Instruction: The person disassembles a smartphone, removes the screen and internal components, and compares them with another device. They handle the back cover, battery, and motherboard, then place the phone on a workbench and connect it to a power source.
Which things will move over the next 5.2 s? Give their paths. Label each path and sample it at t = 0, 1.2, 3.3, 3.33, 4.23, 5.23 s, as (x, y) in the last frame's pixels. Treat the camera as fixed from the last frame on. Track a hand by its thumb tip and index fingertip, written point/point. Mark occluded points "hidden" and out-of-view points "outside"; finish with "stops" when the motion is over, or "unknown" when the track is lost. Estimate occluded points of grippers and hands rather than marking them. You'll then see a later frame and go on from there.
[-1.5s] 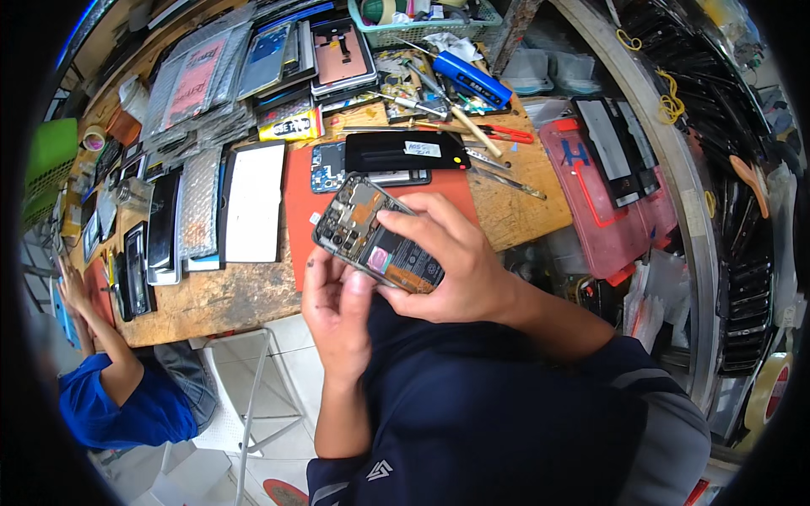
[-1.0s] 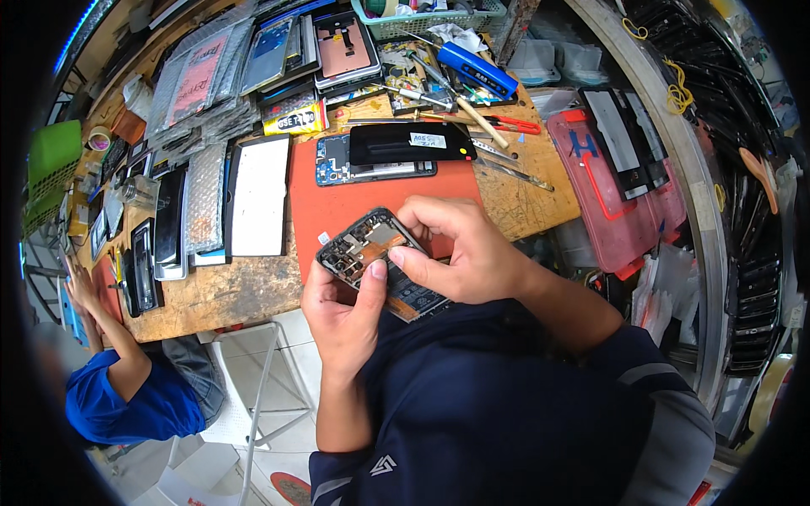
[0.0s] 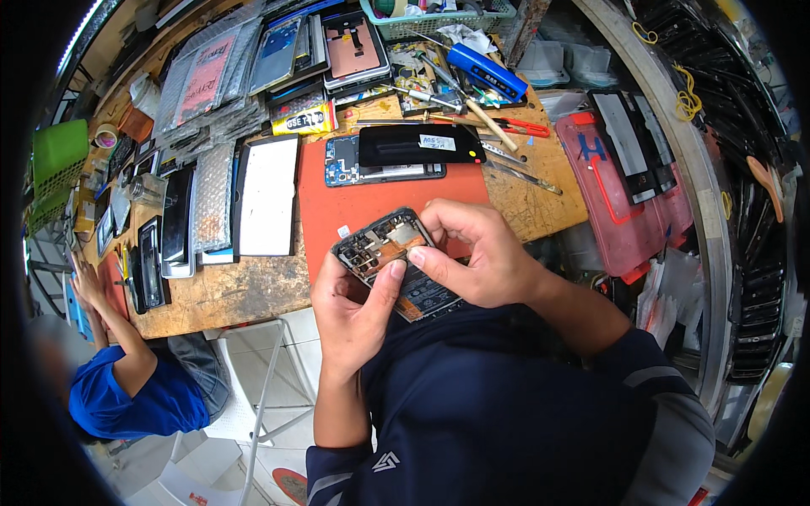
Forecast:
dark smartphone with exposed back: (399, 266) (399, 191) (401, 75) (401, 72) (421, 69) (421, 69)
open phone body with white battery: (382, 167) (382, 167) hidden hidden (395, 251) (381, 244)
black replacement screen with white label and silver back: (420, 144) (420, 144) (424, 166) (423, 163) (430, 236) (455, 229)
left hand: (399, 264)/(383, 244) (335, 218)/(347, 174) (394, 203)/(395, 134) (393, 202)/(393, 132) (366, 290)/(346, 206) (339, 263)/(340, 248)
right hand: (416, 257)/(419, 248) (408, 250)/(401, 163) (437, 64)/(435, 50) (439, 60)/(437, 46) (464, 248)/(417, 185) (469, 264)/(445, 198)

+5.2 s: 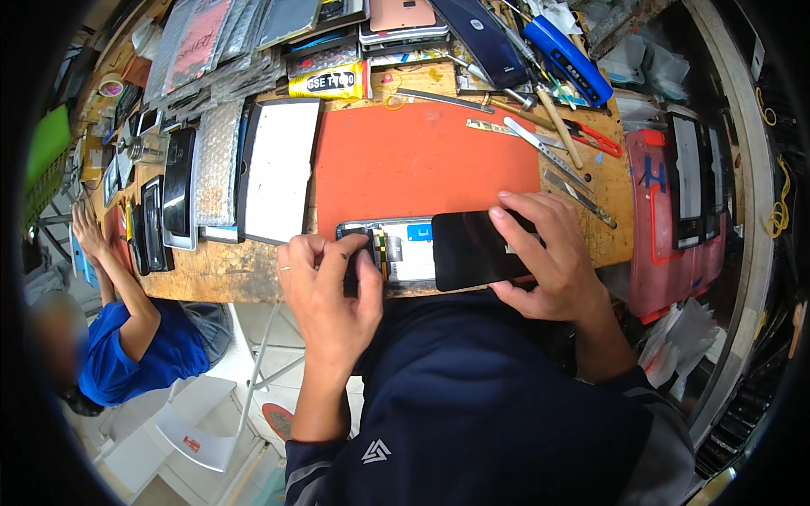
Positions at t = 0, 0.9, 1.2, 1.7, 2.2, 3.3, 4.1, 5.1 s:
black replacement screen with white label and silver back: (494, 247) (498, 246) (498, 246) (498, 246) (498, 246) (498, 246) (498, 246) (446, 213)
left hand: (357, 259)/(359, 244) (358, 238)/(356, 228) (357, 237)/(354, 230) (370, 264)/(367, 254) (354, 267)/(356, 253) (357, 261)/(357, 251) (370, 287)/(372, 267) (374, 280)/(373, 254)
right hand: (498, 282)/(492, 215) (577, 225)/(586, 196) (577, 221)/(582, 196) (577, 216)/(578, 198) (578, 214)/(578, 201) (592, 210)/(585, 202) (589, 212)/(582, 201) (475, 250)/(450, 183)

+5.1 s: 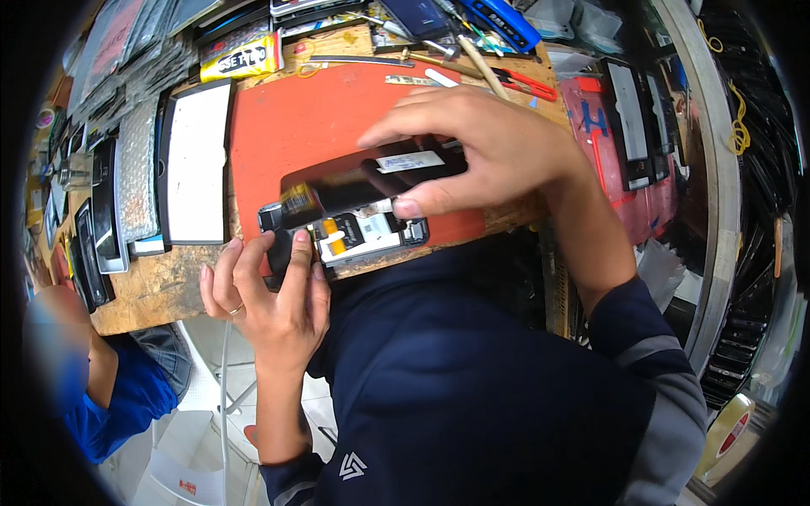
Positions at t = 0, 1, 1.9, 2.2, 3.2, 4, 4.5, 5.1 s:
black replacement screen with white label and silver back: (373, 177) (355, 175) (356, 167) (357, 166) hidden (359, 161) (362, 155) (386, 167)
left hand: (310, 267)/(303, 239) (324, 268)/(309, 239) (324, 266)/(308, 241) (325, 266)/(307, 242) (328, 266)/(308, 242) (410, 260)/(399, 213) (377, 276)/(351, 238) (293, 249)/(290, 244)
right hand: (412, 212)/(374, 144) (396, 201)/(353, 139) stops

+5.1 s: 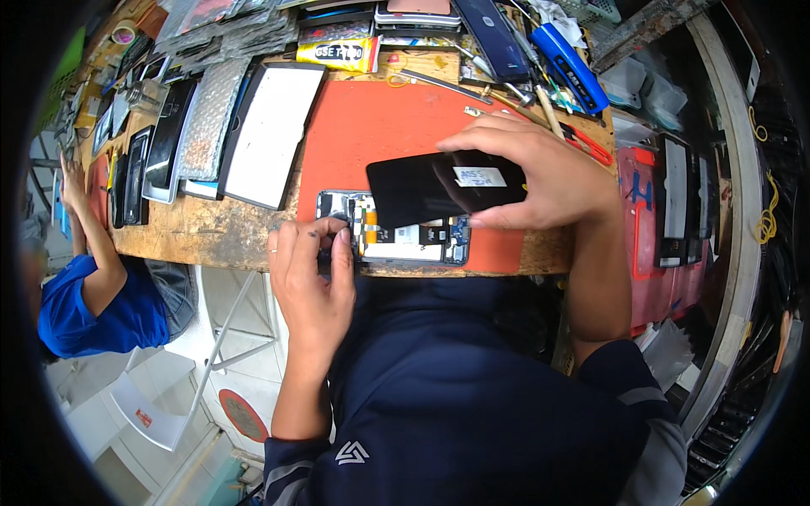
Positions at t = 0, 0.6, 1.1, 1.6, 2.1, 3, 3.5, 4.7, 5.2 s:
black replacement screen with white label and silver back: (445, 187) (462, 200) (462, 204) (457, 198) (448, 187) stops
left hand: (340, 236)/(338, 231) (372, 253)/(364, 249) (375, 271)/(367, 266) (340, 211)/(340, 197) (341, 207)/(340, 193) (343, 226)/(345, 210) (344, 216)/(340, 206) (343, 237)/(340, 222) (346, 238)/(343, 226)
right hand: (481, 219)/(446, 146) (500, 235)/(464, 159) (497, 233)/(466, 161) (489, 230)/(463, 156) (472, 224)/(457, 150) (481, 227)/(462, 147) stops

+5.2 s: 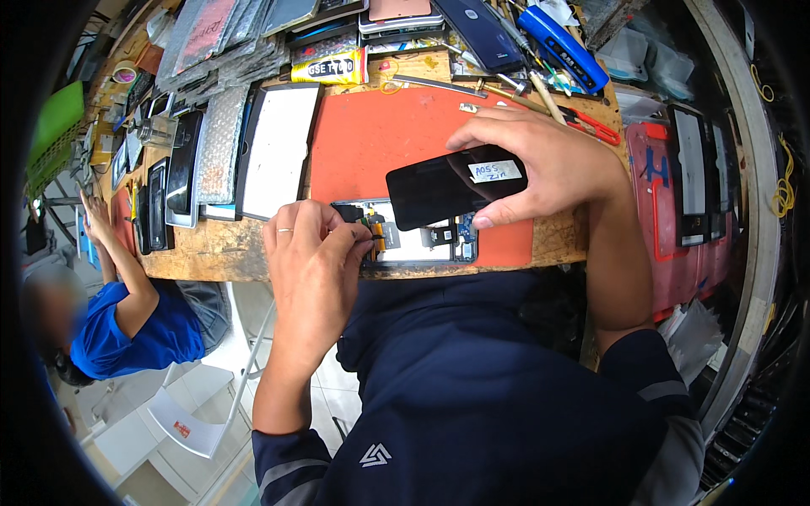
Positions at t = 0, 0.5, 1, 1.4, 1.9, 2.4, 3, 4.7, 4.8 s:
black replacement screen with white label and silver back: (456, 186) (458, 186) (449, 187) (449, 186) (458, 114) (464, 117) (471, 96) (434, 93) (434, 93)
left hand: (359, 245)/(354, 234) (356, 249)/(352, 233) (356, 243)/(352, 231) (356, 241)/(352, 230) (260, 208)/(258, 194) (441, 66)/(438, 52) (422, 103)/(433, 86) unknown
right hand: (486, 223)/(459, 146) (485, 221)/(460, 149) (474, 221)/(453, 149) (473, 222)/(455, 151) (481, 159)/(451, 100) (474, 117)/(445, 133) (502, 63)/(515, 23) (518, 80)/(515, 79) (505, 56)/(502, 56)

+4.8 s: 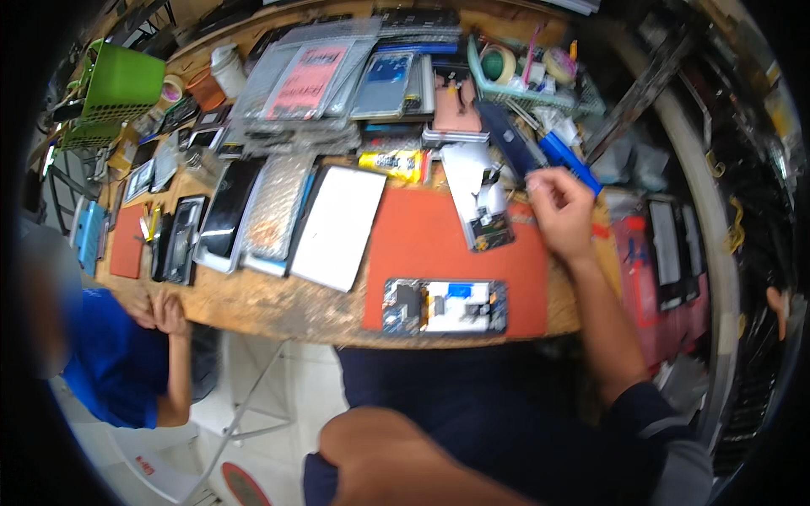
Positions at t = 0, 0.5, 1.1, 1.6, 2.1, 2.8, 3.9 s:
open phone body with white battery: (444, 307) (450, 307) (416, 305) (433, 291) (432, 255) stops
right hand: (536, 167)/(533, 167) (493, 349)/(498, 281) (474, 353)/(470, 315) (469, 346)/(455, 314) (453, 304)/(451, 276) (456, 304)/(452, 271) (471, 290)/(451, 269)

